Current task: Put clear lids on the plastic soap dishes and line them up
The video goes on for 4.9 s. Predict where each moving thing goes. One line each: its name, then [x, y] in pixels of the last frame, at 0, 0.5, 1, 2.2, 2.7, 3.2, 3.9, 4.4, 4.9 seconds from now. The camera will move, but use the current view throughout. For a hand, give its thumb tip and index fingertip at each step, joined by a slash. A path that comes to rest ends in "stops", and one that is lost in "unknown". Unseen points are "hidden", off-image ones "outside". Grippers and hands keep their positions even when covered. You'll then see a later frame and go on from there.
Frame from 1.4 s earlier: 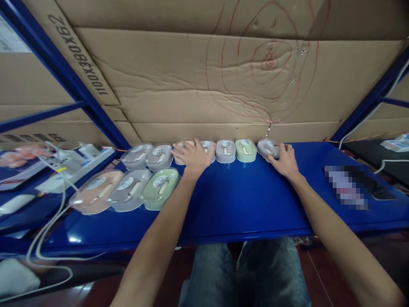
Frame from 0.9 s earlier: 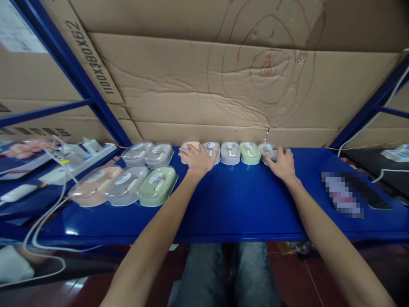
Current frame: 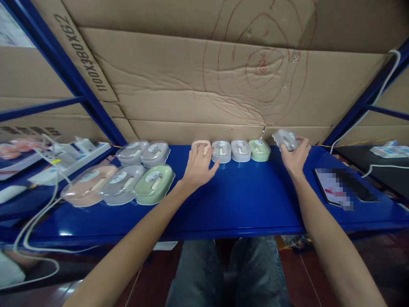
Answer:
grey soap dish: [286, 141] [229, 177] [229, 179] [225, 183] [226, 181] [226, 181] [225, 180] [225, 178] [238, 152]
clear lid with sticker: [286, 136] [226, 168] [226, 170] [255, 165] [255, 169] [252, 168] stops
left hand: [219, 160]/[216, 150] [226, 189]/[225, 157] [226, 193]/[229, 163] [223, 198]/[225, 172] [225, 196]/[226, 169] [224, 196]/[227, 167] [225, 195]/[227, 165] [225, 195]/[221, 157] [225, 195]/[218, 153]
right hand: [281, 146]/[294, 138] [237, 186]/[233, 169] [230, 191]/[228, 164] [256, 174]/[254, 158] [257, 181]/[251, 161] [225, 196]/[221, 167] [223, 194]/[219, 171] [224, 187]/[223, 170] [246, 159]/[242, 158]

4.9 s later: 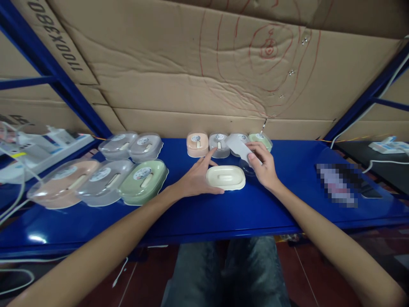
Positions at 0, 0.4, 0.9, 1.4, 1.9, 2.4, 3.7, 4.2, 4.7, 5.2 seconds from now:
grey soap dish: [240, 146] [233, 159] [226, 172] [225, 174] [224, 176] [225, 176] [229, 177] [228, 176] stops
clear lid with sticker: [261, 164] [261, 164] [261, 164] [261, 164] [261, 164] [261, 164] [229, 168] [226, 171] stops
cream soap dish base: [226, 177] [225, 178] [226, 186] hidden hidden hidden hidden hidden hidden hidden
left hand: [225, 192]/[217, 147] [226, 192]/[215, 146] [225, 193]/[216, 146] [226, 194]/[220, 152] [225, 194]/[222, 155] [224, 193]/[223, 156] [230, 191]/[226, 154] [230, 192]/[226, 154] [231, 192]/[229, 160] [230, 192]/[229, 160]
right hand: [248, 153]/[243, 153] [236, 166]/[235, 157] [225, 185]/[224, 167] [224, 188]/[221, 168] [224, 190]/[218, 170] [228, 183]/[224, 162] [226, 181]/[223, 158] [222, 186]/[219, 163] stops

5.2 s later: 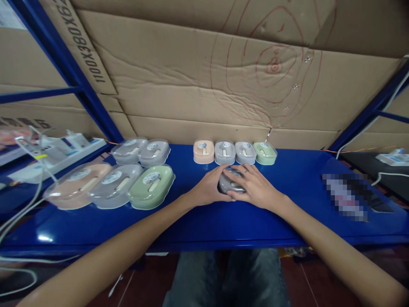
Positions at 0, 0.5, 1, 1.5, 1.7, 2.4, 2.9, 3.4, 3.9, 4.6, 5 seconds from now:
grey soap dish: [231, 183] [236, 186] [233, 186] [234, 186] [232, 186] [200, 160] [186, 149] [185, 153] [182, 153] [178, 154] [178, 154]
clear lid with sticker: [232, 178] [235, 180] [233, 180] [233, 180] [231, 180] [200, 156] [186, 144] [185, 147] [184, 148] [178, 148] [178, 148]
left hand: [236, 200]/[235, 168] [236, 201]/[234, 169] [232, 202]/[233, 167] [227, 204]/[230, 173] [225, 203]/[227, 174] unknown
right hand: [229, 193]/[223, 172] [239, 173]/[230, 169] [239, 170]/[233, 171] [249, 161]/[238, 164] [252, 158]/[240, 163] [251, 159]/[239, 165] [249, 160]/[237, 167] [248, 160]/[237, 169] [248, 160]/[237, 169] [246, 165]/[242, 167] [266, 158]/[273, 145]

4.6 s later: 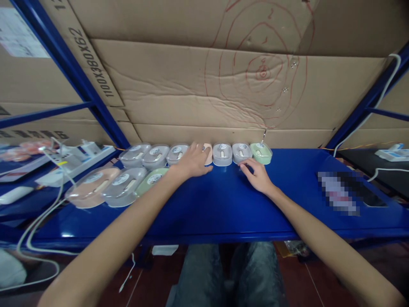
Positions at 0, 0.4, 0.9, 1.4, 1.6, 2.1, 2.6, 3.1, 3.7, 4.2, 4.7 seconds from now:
green soap dish: [261, 153] [260, 153] [272, 153] [284, 151] [287, 141] [230, 179] stops
clear lid with sticker: [260, 148] [259, 148] [271, 148] [284, 146] [289, 137] [229, 172] [227, 176] [226, 176] [246, 167] [266, 175] [261, 171]
peach soap dish with lid: [205, 153] [203, 151] [216, 150] [219, 151] stops
grey soap dish with lid: [222, 154] [223, 154] [236, 154] stops
grey soap dish with lid: [242, 153] [242, 154] [255, 154] stops
left hand: [211, 167]/[209, 150] [224, 170]/[212, 151] [238, 171]/[227, 153] [235, 171]/[228, 152] [231, 165]/[228, 151] [229, 186]/[226, 158] [229, 195]/[230, 166] [230, 195]/[230, 164] [229, 197]/[226, 158] [227, 198]/[228, 166] [227, 199]/[228, 165]
right hand: [241, 164]/[238, 167] [262, 157]/[269, 145] [266, 160]/[275, 148] [280, 153]/[293, 148] [292, 146]/[297, 140] [243, 186]/[232, 168] [234, 193]/[228, 166] [231, 194]/[231, 167] [247, 179]/[245, 162] [269, 186]/[266, 166] [240, 189]/[235, 161]

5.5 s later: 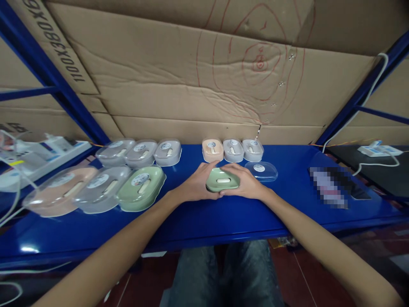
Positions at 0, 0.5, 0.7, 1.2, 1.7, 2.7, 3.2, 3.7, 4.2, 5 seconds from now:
green soap dish: [222, 181] [223, 180] [223, 179] [223, 179] [230, 167] [243, 155] [243, 155] [242, 156] [227, 165] [224, 177]
left hand: [222, 197]/[221, 162] [222, 197]/[219, 160] [222, 197]/[218, 161] [222, 196]/[218, 159] [223, 196]/[218, 156] [220, 197]/[221, 159] [220, 197]/[221, 160] [221, 197]/[221, 160] [221, 197]/[220, 156] [220, 196]/[216, 154]
right hand: [221, 198]/[218, 170] [221, 194]/[219, 170] [221, 195]/[218, 171] [221, 195]/[220, 171] [229, 175]/[231, 163] [258, 147]/[237, 149] [260, 145]/[240, 147] [258, 146]/[237, 149] [229, 172]/[228, 165] [222, 190]/[222, 175]

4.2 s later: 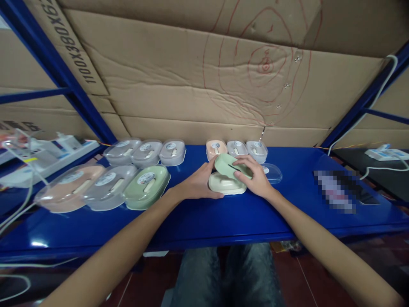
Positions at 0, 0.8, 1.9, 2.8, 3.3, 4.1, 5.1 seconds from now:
green soap dish: [231, 166] [228, 178] [227, 179] stops
clear lid with sticker: [270, 173] [270, 173] [270, 173] [270, 173] [265, 173] [236, 169] [226, 177]
left hand: [225, 198]/[224, 157] [224, 197]/[220, 155] [223, 197]/[222, 160] [224, 196]/[227, 170] [225, 197]/[227, 169] [226, 197]/[225, 164] [228, 198]/[225, 161]
right hand: [234, 173]/[232, 166] [226, 191]/[226, 176] [225, 193]/[225, 177] [225, 195]/[223, 176] [263, 182]/[261, 164] [233, 179]/[230, 161] [225, 192]/[222, 170]

